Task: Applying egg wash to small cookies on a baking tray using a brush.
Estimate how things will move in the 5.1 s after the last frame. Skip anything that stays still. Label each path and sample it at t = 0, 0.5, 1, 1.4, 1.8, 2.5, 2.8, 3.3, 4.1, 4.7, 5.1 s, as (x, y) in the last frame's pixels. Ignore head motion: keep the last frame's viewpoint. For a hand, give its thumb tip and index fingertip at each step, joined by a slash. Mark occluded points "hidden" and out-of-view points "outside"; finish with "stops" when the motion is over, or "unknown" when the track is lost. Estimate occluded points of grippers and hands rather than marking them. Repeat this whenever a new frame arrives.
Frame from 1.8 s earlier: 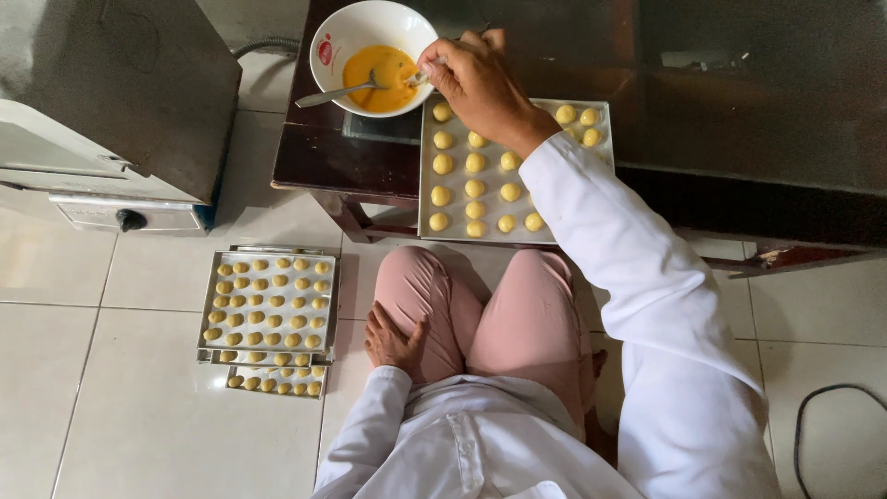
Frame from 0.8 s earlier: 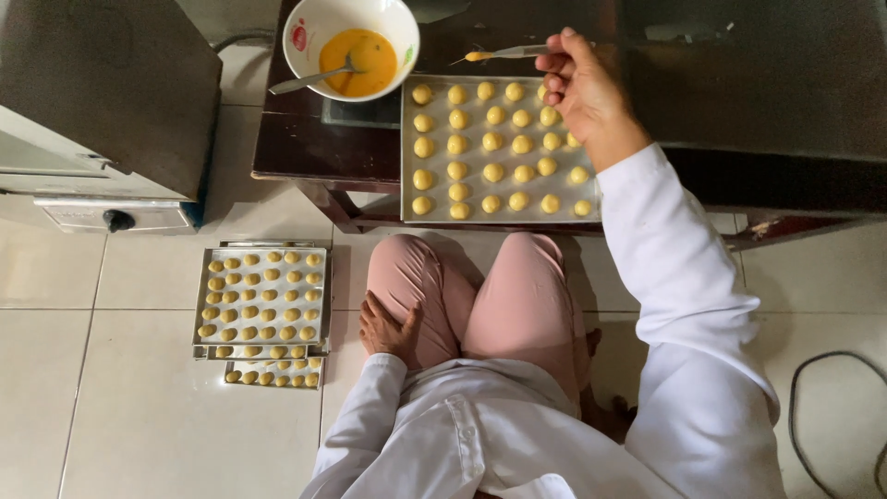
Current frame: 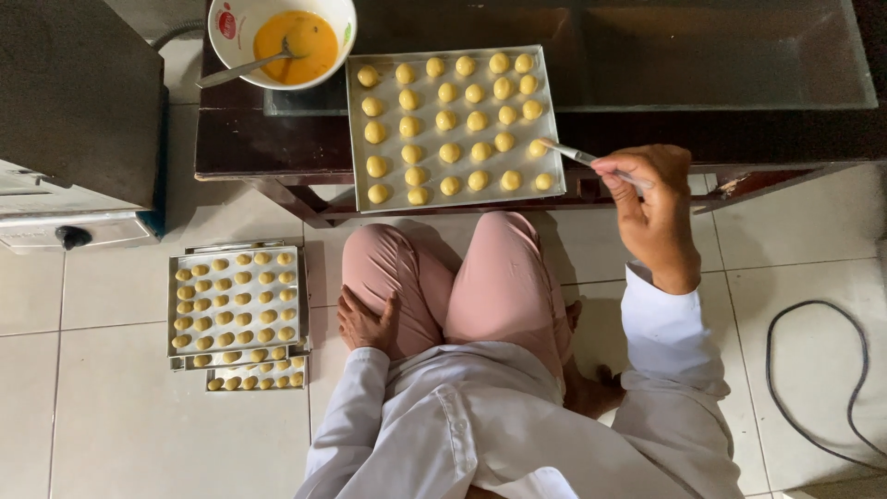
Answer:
small pastry brush with clear handle: (593, 162) (592, 163) (595, 162) (596, 157) (589, 157) (586, 157) (597, 160) (596, 154) (441, 34) (386, 9) (425, 23)
right hand: (603, 169)/(592, 168) (604, 170)/(592, 172) (603, 166)/(593, 174) (606, 160)/(593, 166) (591, 161)/(580, 169) (592, 162)/(585, 170) (606, 165)/(597, 173) (603, 156)/(596, 164) (465, 38)/(454, 27) outside (450, 3)/(439, 8)

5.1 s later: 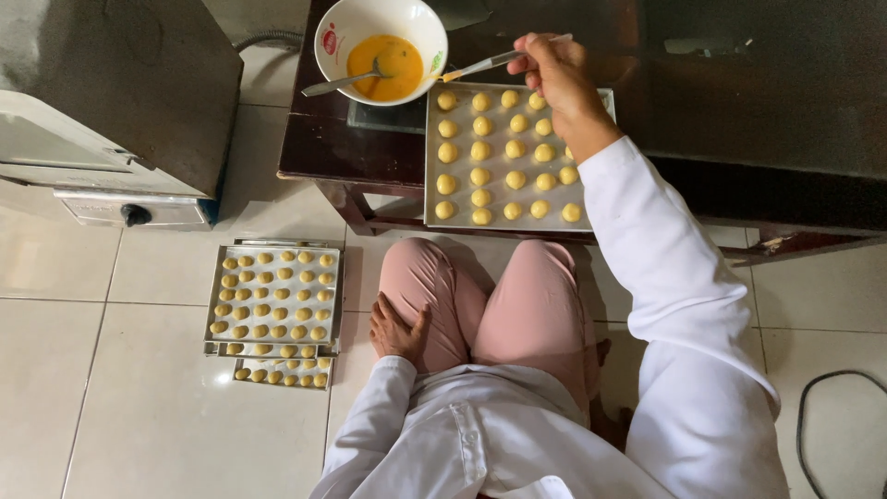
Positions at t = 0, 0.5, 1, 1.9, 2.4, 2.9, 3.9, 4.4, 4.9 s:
small pastry brush with clear handle: (503, 58) (650, 199) (650, 251) (652, 236) (658, 235) (655, 231) (658, 233) (668, 243) (661, 236)
right hand: (530, 43)/(518, 47) (673, 200)/(666, 195) (660, 262)/(647, 259) (668, 241)/(656, 240) (676, 240)/(663, 239) (666, 235)/(653, 236) (671, 242)/(657, 244) (682, 254)/(669, 254) (672, 249)/(659, 251)

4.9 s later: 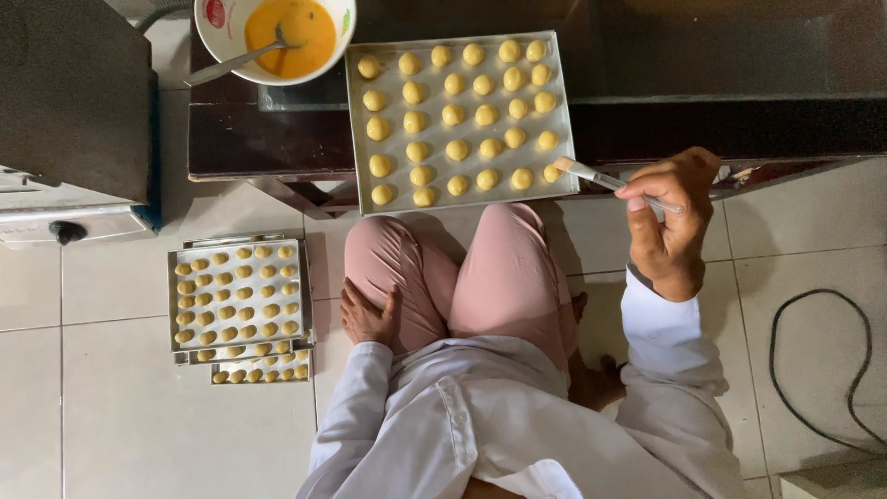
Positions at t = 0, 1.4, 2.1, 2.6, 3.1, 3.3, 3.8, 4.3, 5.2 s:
small pastry brush with clear handle: (617, 184) (618, 186) (615, 102) (323, 4) outside outside (395, 51) (404, 59) (407, 98)
right hand: (629, 197)/(617, 200) (626, 190)/(618, 195) (663, 103)/(650, 95) (327, 2)/outside outside outside (414, 67)/(402, 60) (421, 67)/(409, 66) (417, 96)/(407, 97)

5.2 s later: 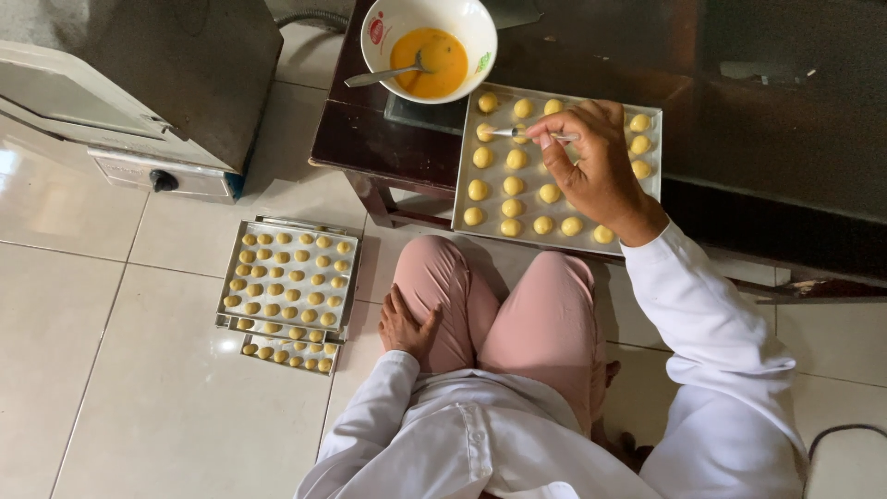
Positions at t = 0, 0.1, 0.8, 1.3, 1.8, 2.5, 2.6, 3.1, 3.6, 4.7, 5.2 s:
small pastry brush with clear handle: (531, 134) (531, 129) (536, 131) (530, 132) (535, 136) (535, 167) (529, 173) (524, 170) (535, 166) (479, 67) (528, 56)
right hand: (540, 135)/(530, 134) (543, 136)/(533, 133) (547, 135)/(537, 134) (537, 137)/(529, 136) (548, 140)/(537, 138) (546, 176)/(534, 172) (538, 180)/(527, 178) (530, 178)/(520, 177) (544, 176)/(534, 174) (485, 62)/(478, 64) (544, 43)/(537, 43)

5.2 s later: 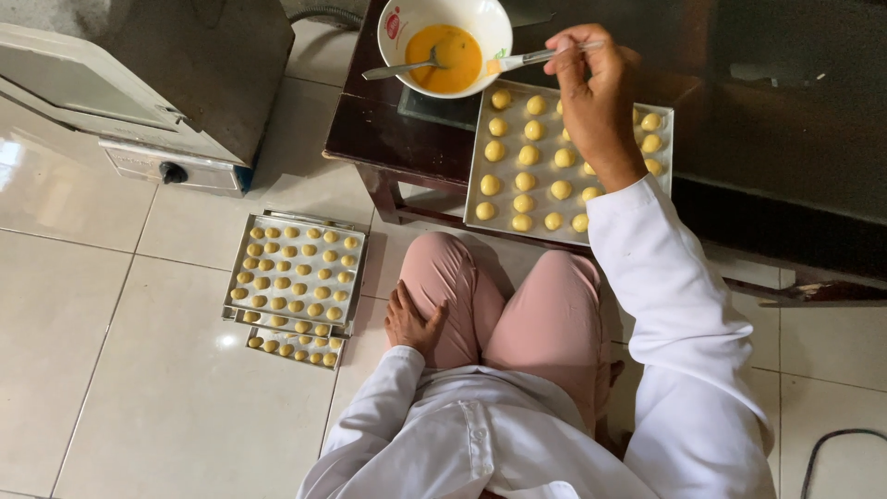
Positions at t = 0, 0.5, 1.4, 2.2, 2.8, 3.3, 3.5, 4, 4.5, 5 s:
small pastry brush with clear handle: (542, 55) (545, 160) (538, 209) (548, 215) (541, 238) (541, 239) (547, 237) (548, 237) (586, 252) (579, 248)
right hand: (558, 42)/(551, 43) (584, 146)/(571, 145) (548, 221)/(538, 216) (565, 226)/(552, 225) (554, 254)/(542, 248) (552, 256)/(540, 250) (563, 251)/(551, 249) (560, 249)/(550, 246) (602, 262)/(587, 263) (591, 258)/(579, 257)

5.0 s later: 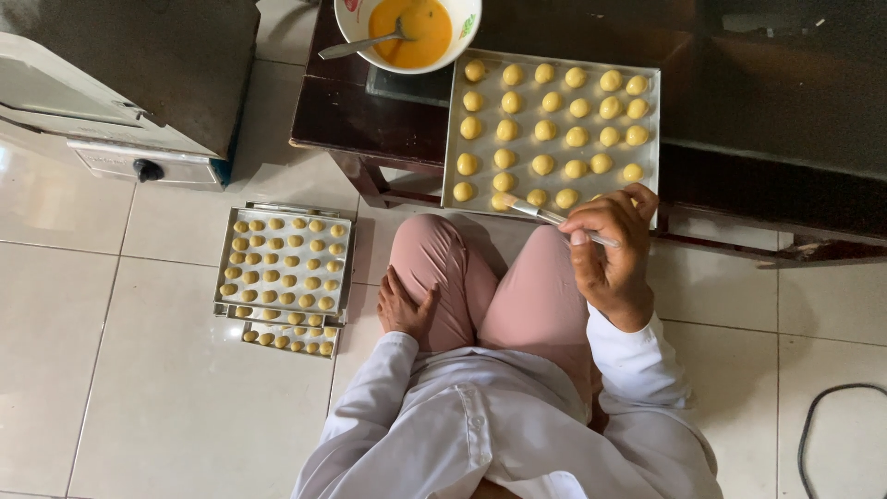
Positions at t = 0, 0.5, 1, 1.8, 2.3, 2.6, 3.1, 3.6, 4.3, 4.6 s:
small pastry brush with clear handle: (559, 220) (569, 213) (560, 197) (564, 191) (567, 184) (584, 130) (458, 24) (525, 6) (564, 166) (555, 167)
right hand: (572, 231)/(560, 231) (589, 224)/(576, 224) (569, 208)/(560, 207) (577, 196)/(567, 196) (578, 188)/(570, 188) (611, 121)/(590, 124) (459, 16)/(459, 20) outside (578, 169)/(567, 168) (567, 170)/(558, 169)

